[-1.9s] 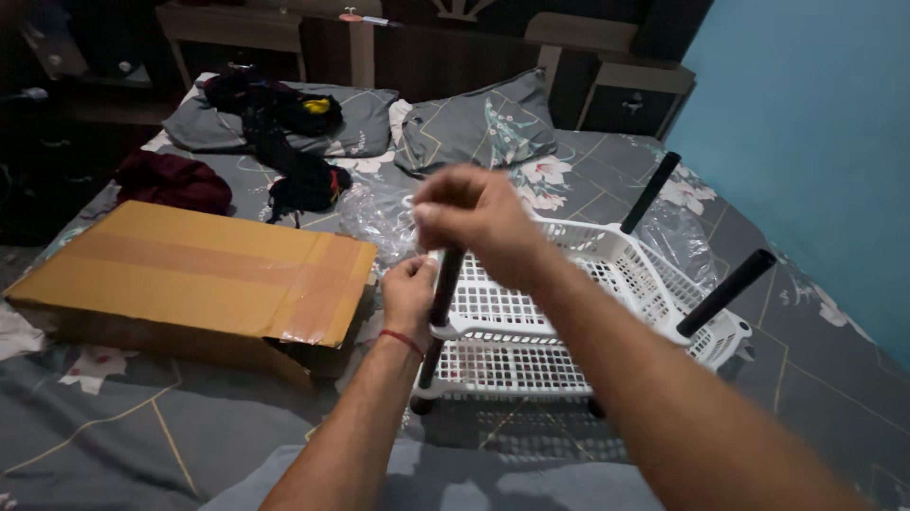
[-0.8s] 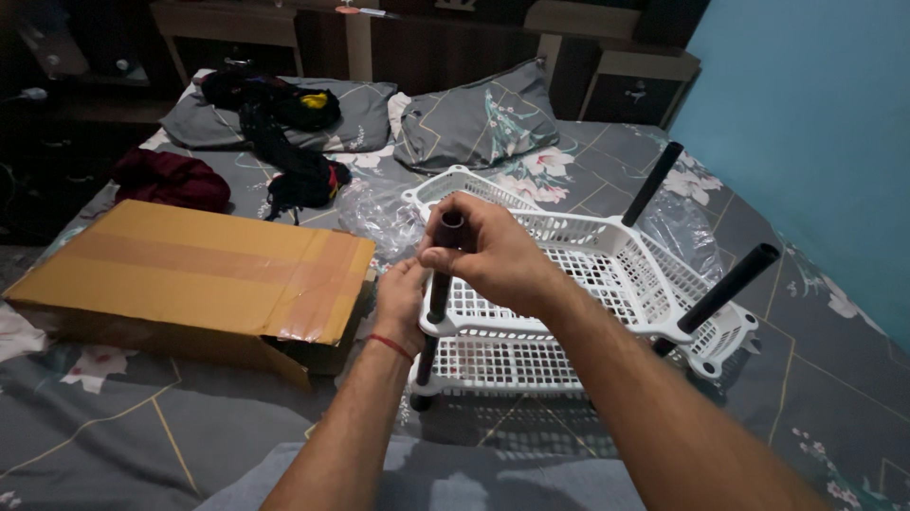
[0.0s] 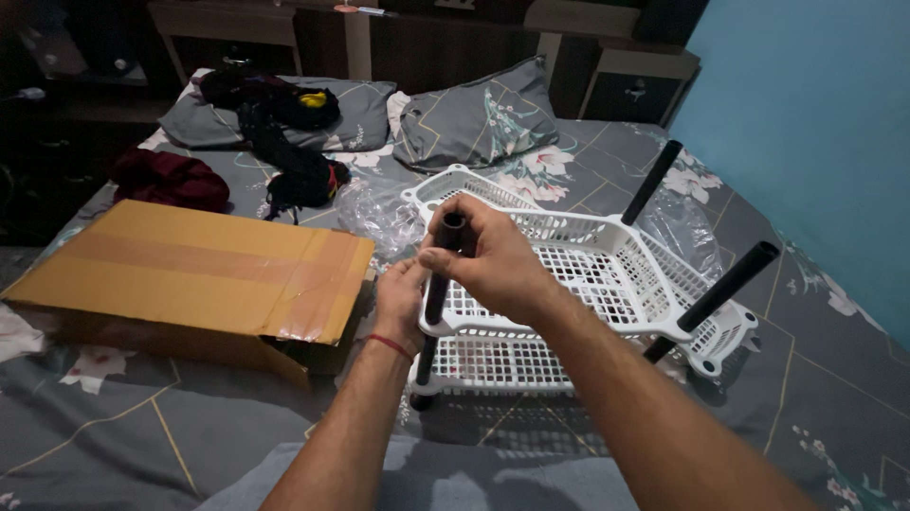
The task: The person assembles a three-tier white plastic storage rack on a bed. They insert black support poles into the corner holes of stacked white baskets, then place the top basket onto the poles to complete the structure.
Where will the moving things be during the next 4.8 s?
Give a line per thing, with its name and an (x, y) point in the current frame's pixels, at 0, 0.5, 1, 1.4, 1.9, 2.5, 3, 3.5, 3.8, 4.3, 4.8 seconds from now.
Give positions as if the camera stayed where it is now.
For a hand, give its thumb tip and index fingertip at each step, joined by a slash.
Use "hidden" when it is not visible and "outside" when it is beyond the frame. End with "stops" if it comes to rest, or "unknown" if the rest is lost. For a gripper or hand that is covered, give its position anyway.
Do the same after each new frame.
left hand: (427, 258)/(433, 264) (426, 257)/(438, 249) (430, 252)/(437, 262) (429, 255)/(436, 263) (426, 256)/(441, 249) (428, 255)/(441, 251) (432, 256)/(426, 250) (435, 256)/(424, 248) (428, 260)/(415, 257) (422, 267)/(406, 253) (430, 262)/(428, 253)
right hand: (422, 257)/(430, 238) (416, 252)/(411, 228) (408, 246)/(428, 278) (405, 227)/(418, 261) (405, 243)/(430, 280) (407, 235)/(417, 281) (421, 296)/(425, 277) (737, 330)/(724, 335) (650, 320)/(647, 325) (613, 359)/(617, 356) (701, 217)/(706, 205)

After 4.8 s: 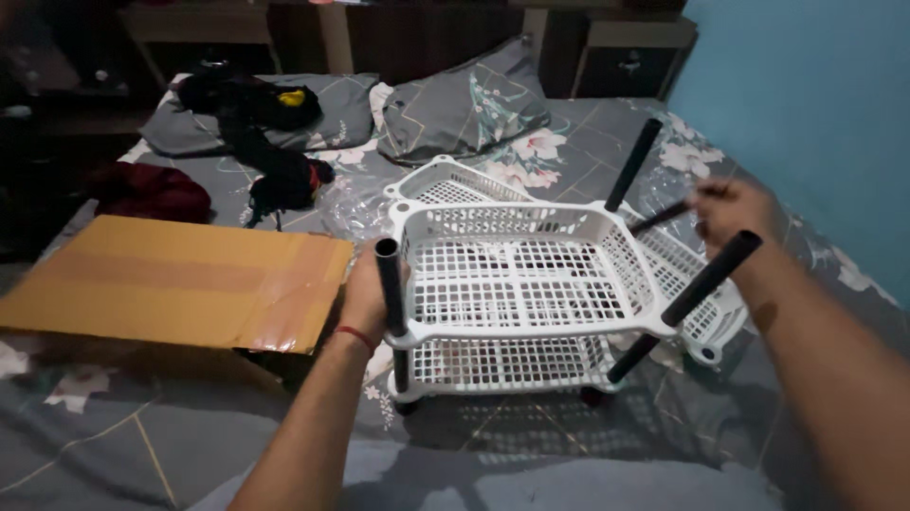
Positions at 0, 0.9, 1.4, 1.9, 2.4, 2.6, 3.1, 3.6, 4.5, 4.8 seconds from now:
black support pole: (663, 216) (404, 162) (404, 174) (396, 174) (397, 160) (404, 156) (406, 166) stops
white two-tier basket rack: (518, 297) (520, 305) (511, 306) (506, 299) (521, 297) (527, 302) (542, 305) (534, 307) (533, 301) (525, 302)
left hand: (402, 263)/(400, 253) (408, 275)/(398, 248) (407, 275)/(399, 246) (411, 269)/(402, 250) (415, 230)/(414, 212) (424, 237)/(422, 211) (423, 248)/(420, 222) stops
right hand: (690, 197)/(695, 184) (426, 106)/(425, 91) (408, 141)/(411, 120) (391, 141)/(395, 123) (374, 137)/(383, 143) (382, 134)/(384, 146) (382, 135)/(394, 168) (367, 152)/(377, 161) (377, 147)/(389, 183) (370, 156)/(400, 179)

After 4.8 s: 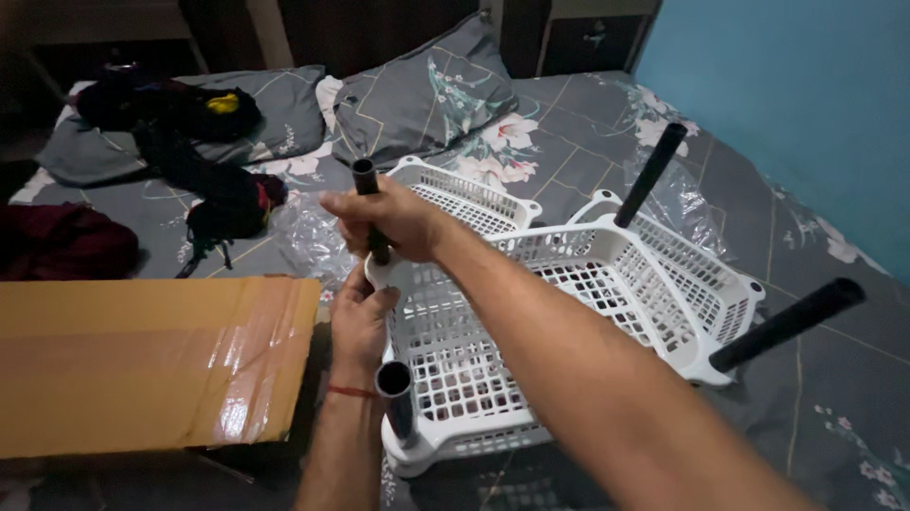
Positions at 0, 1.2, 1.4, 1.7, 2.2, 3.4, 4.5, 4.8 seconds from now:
black support pole: (373, 213) (391, 222) stops
white plastic basket: (685, 270) (685, 270) (685, 270) (685, 270) (685, 270) (662, 282) outside (485, 196)
white two-tier basket rack: (529, 341) (517, 345) (517, 345) (517, 345) (507, 345) (493, 346) (527, 353) (531, 375)
left hand: (395, 292)/(388, 256) (354, 271)/(345, 257) (266, 291)/(260, 276) (547, 333)/(562, 313) (678, 360)/(645, 337) (631, 338)/(590, 332) (622, 331)/(612, 306) (562, 298)/(552, 285)
right hand: (322, 201)/(365, 224) (415, 221)/(419, 210) (478, 237)/(476, 220) (560, 213)/(557, 194) (820, 160)/(813, 146) (654, 319)/(644, 319) (748, 41)/(751, 55) (614, 241)/(627, 232)

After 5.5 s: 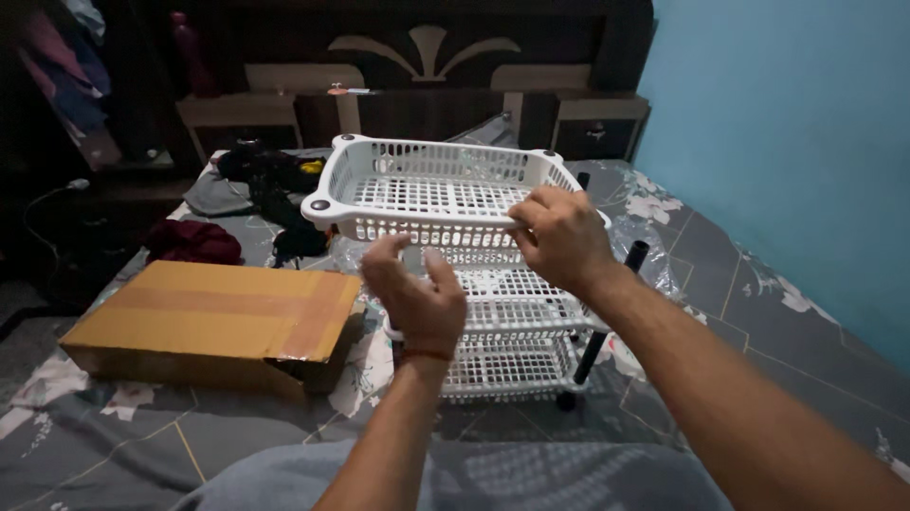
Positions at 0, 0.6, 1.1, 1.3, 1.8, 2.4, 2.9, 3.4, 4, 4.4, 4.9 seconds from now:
white plastic basket: (441, 194) (460, 187) (469, 204) (476, 206) (481, 212) (489, 214) stops
left hand: (427, 253)/(406, 236) (370, 203)/(325, 198) (367, 199)/(343, 190) (371, 198)/(344, 187) (358, 220)/(339, 218) (368, 231)/(351, 226) (420, 221)/(417, 203) (594, 238)/(594, 237) (596, 235)/(605, 222) (604, 247)/(605, 226) (599, 237)/(609, 217)
right hand: (508, 226)/(515, 218) (533, 216)/(535, 210) (542, 238)/(548, 229) (546, 241)/(549, 230) (564, 251)/(573, 228) (580, 248)/(600, 216) (599, 248)/(619, 217) (613, 253)/(616, 245) (612, 258)/(613, 248) (606, 260)/(604, 245) (604, 263)/(610, 250)

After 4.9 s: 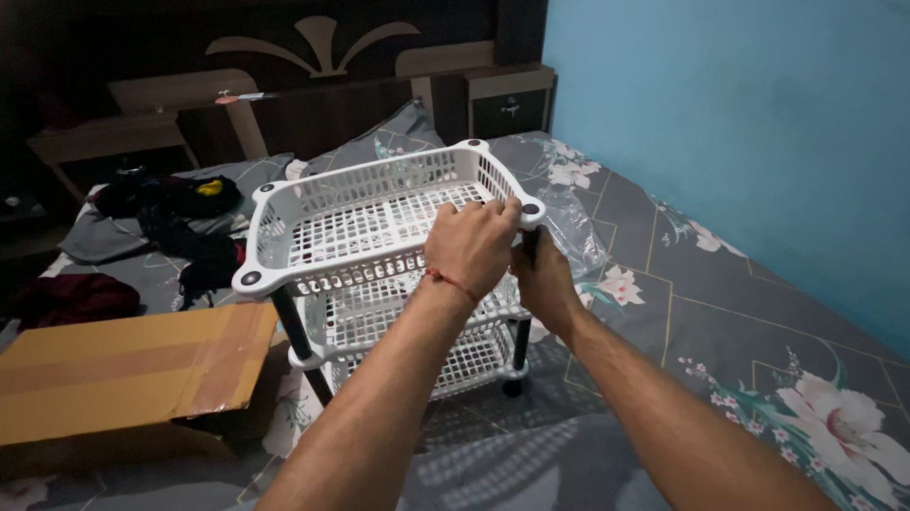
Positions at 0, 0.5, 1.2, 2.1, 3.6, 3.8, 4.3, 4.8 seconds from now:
black support pole: (529, 260) (527, 260) (525, 258) (529, 258) (528, 284) (527, 282) (523, 274) (518, 265)
left hand: (502, 227)/(509, 205) (505, 233)/(518, 201) (503, 230)/(521, 197) (514, 233)/(525, 203) (512, 260)/(536, 213) (511, 238)/(537, 206) (515, 242)/(530, 207) (487, 245)/(493, 215)
right hand: (516, 250)/(520, 236) (519, 250)/(520, 237) (519, 257)/(523, 240) (516, 243)/(524, 235) (506, 256)/(504, 263) (504, 256)/(508, 261) (497, 252)/(499, 247) (520, 268)/(553, 234)

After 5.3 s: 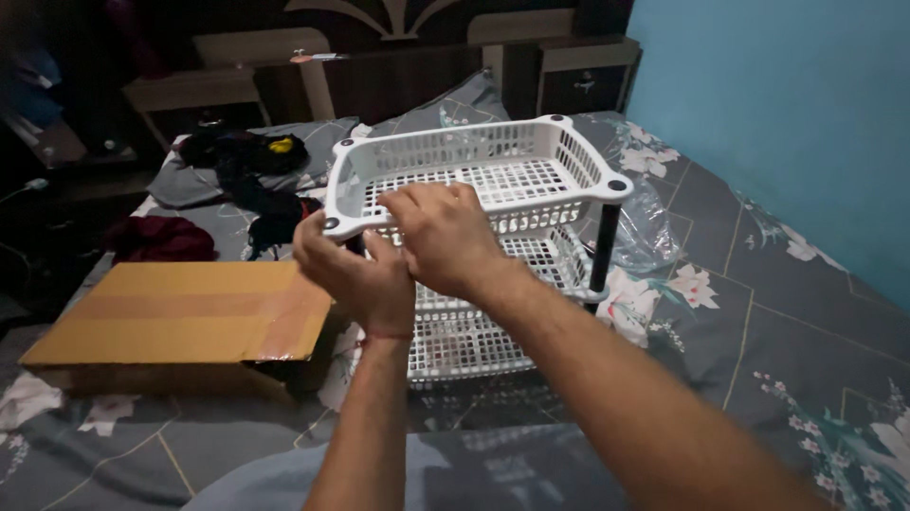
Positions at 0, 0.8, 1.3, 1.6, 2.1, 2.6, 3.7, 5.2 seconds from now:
black support pole: (357, 255) (361, 245) (356, 251) (356, 250) hidden hidden hidden (369, 278)
left hand: (370, 240)/(317, 216) (372, 232)/(337, 209) (369, 231)/(350, 212) (366, 225)/(353, 214) (365, 227)/(357, 223) (361, 224)/(366, 227) (321, 207)/(365, 232) (351, 231)/(360, 212)
right hand: (398, 241)/(387, 204) (384, 212)/(350, 190) (397, 205)/(364, 192) (400, 212)/(371, 194) (321, 210)/(364, 225) (328, 211)/(370, 220) (341, 219)/(370, 226) (350, 221)/(341, 206)

